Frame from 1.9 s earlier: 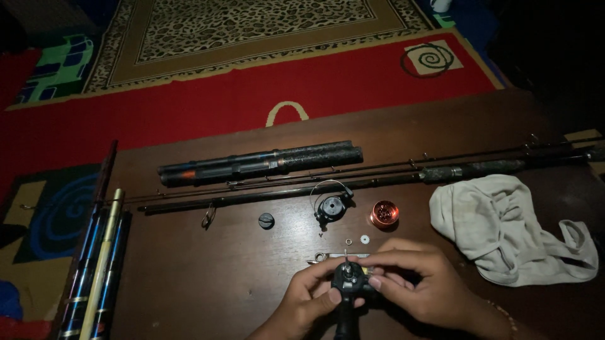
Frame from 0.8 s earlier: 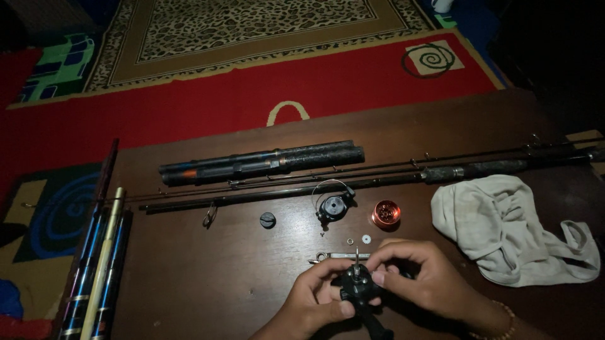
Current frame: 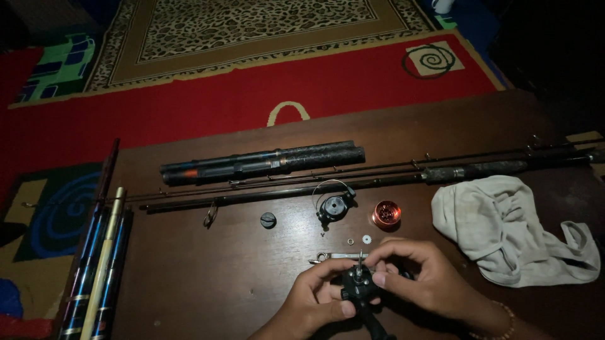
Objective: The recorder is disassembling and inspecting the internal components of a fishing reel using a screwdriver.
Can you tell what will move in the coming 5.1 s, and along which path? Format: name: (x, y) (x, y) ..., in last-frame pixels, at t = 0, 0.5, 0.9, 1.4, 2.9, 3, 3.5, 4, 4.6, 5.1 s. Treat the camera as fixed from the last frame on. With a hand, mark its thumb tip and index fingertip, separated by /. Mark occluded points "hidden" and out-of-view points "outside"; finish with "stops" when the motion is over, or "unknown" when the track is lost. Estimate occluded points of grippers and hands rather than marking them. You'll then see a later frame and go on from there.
left hand: (351, 311)/(359, 267) (352, 317)/(365, 272) (352, 311)/(358, 267) (354, 311)/(356, 266) (354, 308)/(349, 261) (354, 308)/(348, 260) (355, 305)/(346, 261) (349, 304)/(345, 259) (337, 283)/(349, 263) (339, 283)/(346, 265)
right hand: (378, 281)/(368, 272) (379, 283)/(363, 276) (377, 277)/(370, 268) (381, 273)/(371, 262) (391, 281)/(379, 272) (392, 282)/(378, 275) (400, 303)/(385, 296) (382, 283)/(370, 286) (369, 298)/(360, 297) (368, 302)/(359, 300)

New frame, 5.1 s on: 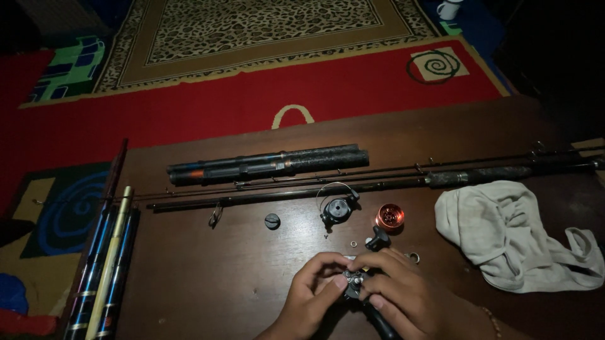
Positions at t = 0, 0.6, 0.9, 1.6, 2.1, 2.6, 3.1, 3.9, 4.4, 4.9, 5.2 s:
left hand: (342, 282)/(349, 264) (337, 276)/(345, 265) (347, 298)/(351, 258) (350, 300)/(350, 258) (349, 298)/(342, 269) stops
right hand: (372, 301)/(363, 299) (372, 296)/(363, 296) (374, 295)/(363, 292) (375, 296)/(362, 292) (375, 296)/(363, 293) (376, 296)/(364, 293) (380, 292)/(367, 292) (377, 295)/(366, 293) (378, 297)/(365, 296) stops

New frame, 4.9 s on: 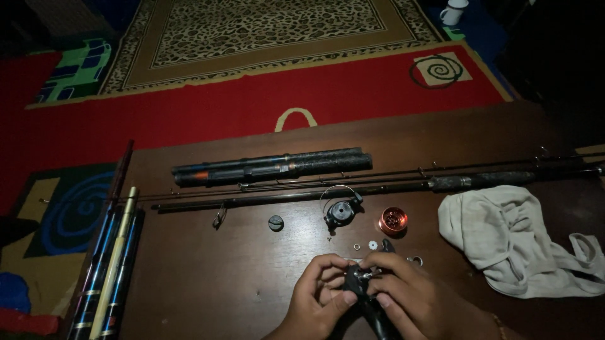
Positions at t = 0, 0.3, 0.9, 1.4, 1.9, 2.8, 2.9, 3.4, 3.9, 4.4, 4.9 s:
left hand: (353, 297)/(346, 265) (351, 298)/(347, 266) (354, 299)/(356, 266) (358, 304)/(360, 267) (358, 303)/(353, 272) (355, 299)/(352, 269) (355, 301)/(351, 275) (357, 303)/(358, 275) (357, 301)/(355, 265) stops
right hand: (384, 300)/(370, 292) (386, 301)/(372, 295) (386, 303)/(374, 292) (391, 305)/(376, 296) (395, 302)/(382, 303) (398, 294)/(386, 297) (398, 294)/(386, 297) (397, 292)/(385, 295) (400, 294)/(386, 294) (396, 299)/(384, 294) (390, 301)/(381, 302)

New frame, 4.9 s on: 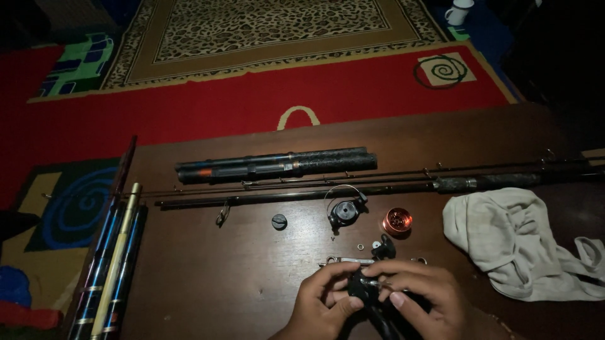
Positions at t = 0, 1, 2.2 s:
black fishing reel body: (365, 288) (359, 279) (339, 278)
left hand: (360, 303)/(359, 267) (358, 294)/(349, 262) (340, 292)/(333, 252)
right hand: (393, 301)/(383, 302) (390, 290)/(385, 290) (390, 295)/(379, 288)

